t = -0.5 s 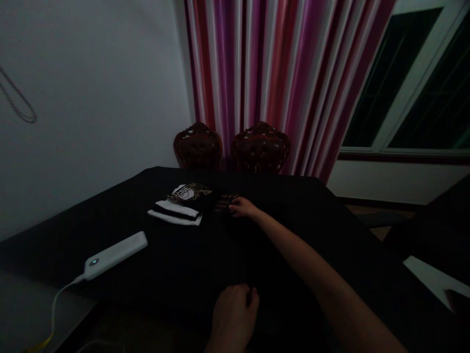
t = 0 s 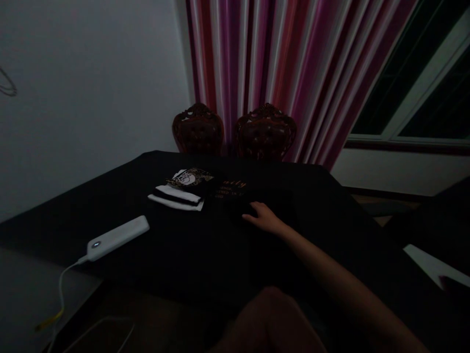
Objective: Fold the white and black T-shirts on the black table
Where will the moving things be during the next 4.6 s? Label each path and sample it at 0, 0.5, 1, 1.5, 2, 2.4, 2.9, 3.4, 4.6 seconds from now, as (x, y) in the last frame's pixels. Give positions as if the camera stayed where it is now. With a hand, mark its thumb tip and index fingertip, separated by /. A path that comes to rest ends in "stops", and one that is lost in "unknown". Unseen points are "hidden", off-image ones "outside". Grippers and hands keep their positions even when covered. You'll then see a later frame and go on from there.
black WE11DONE T-shirt: (272, 250) (268, 225) (267, 233) (285, 232) (308, 232) (303, 244) (293, 273) (301, 262) hidden
right hand: (244, 217)/(246, 211) (274, 202)/(277, 197) (263, 213)/(267, 197) (240, 241)/(250, 214) (260, 313)/(237, 270) (303, 289)/(287, 257) outside/(319, 339) (306, 249)/(315, 250) unknown

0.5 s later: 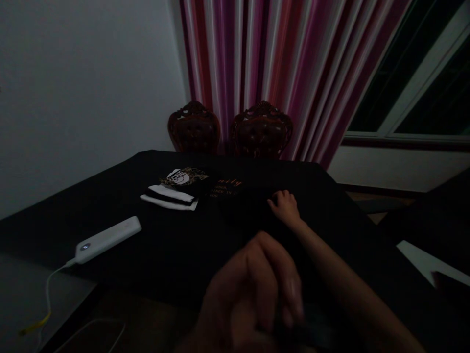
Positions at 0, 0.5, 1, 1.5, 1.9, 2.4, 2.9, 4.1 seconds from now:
black WE11DONE T-shirt: (261, 224) (258, 231) (277, 231) (297, 231) (291, 243) (284, 272) (290, 262) hidden
right hand: (268, 200)/(272, 195) (257, 211)/(262, 195) (233, 240)/(244, 213) (248, 314)/(228, 270) (294, 288)/(280, 256) (328, 352)/(310, 337) (298, 247)/(309, 248) unknown

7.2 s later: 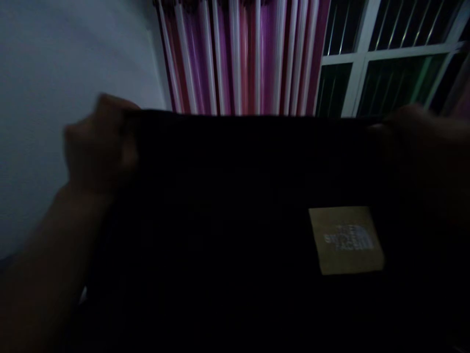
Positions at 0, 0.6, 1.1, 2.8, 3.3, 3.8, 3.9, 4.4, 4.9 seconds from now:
black T-shirt with gold and white print: (250, 240) (252, 275) (252, 277) (272, 284) (242, 292) (230, 286) (228, 286) (227, 278) (226, 279)
left hand: (155, 139)/(157, 126) (216, 236)/(218, 232) (199, 230)/(197, 222) unknown
right hand: (355, 141)/(363, 145) (295, 229)/(298, 225) (307, 236)/(305, 227) (323, 205)/(323, 208) (217, 198)/(219, 193) (203, 219)/(204, 216) (206, 226)/(207, 224) (207, 239)/(208, 240) (193, 248)/(192, 242)

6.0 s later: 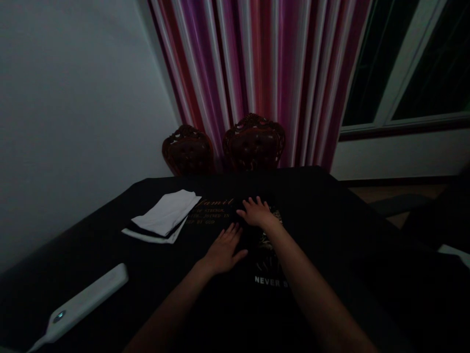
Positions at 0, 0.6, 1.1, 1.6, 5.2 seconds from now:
black T-shirt with gold and white print: (257, 275) (259, 277) (258, 279) (268, 314) hidden
white Track T-shirt: (167, 212) (167, 212) (167, 212) (167, 212) (184, 280)
left hand: (247, 254)/(244, 231) (241, 281)/(245, 256) outside (190, 352)/(195, 336) (218, 256)/(214, 252)
right hand: (236, 210)/(242, 202) (250, 251)/(251, 227) outside outside unknown

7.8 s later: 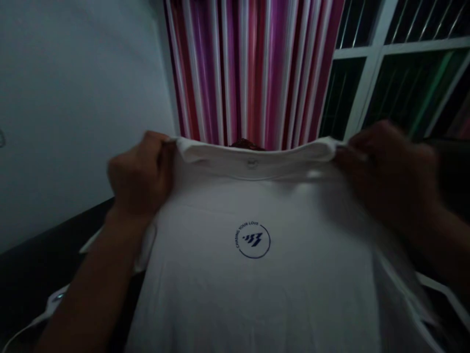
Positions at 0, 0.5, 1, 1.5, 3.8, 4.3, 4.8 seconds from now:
white Track T-shirt: (257, 279) (241, 273) (242, 273) (244, 280) (224, 287) (217, 282) (217, 273)
left hand: (172, 147)/(169, 143) (218, 219)/(217, 214) (216, 222)/(214, 214) (335, 333)/(320, 313) unknown

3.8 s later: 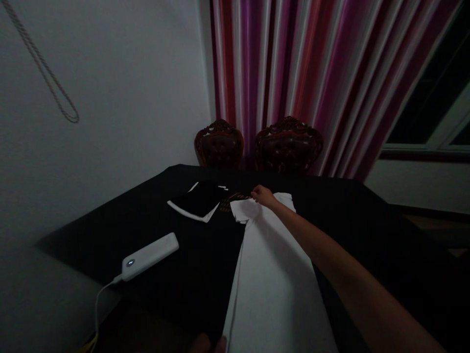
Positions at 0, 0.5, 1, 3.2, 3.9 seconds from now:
white Track T-shirt: (275, 279) (269, 273) (269, 264) (322, 341) (292, 272)
right hand: (252, 193)/(252, 193) (256, 222)/(267, 209) (271, 203)/(274, 201) outside (329, 306)/(334, 307)

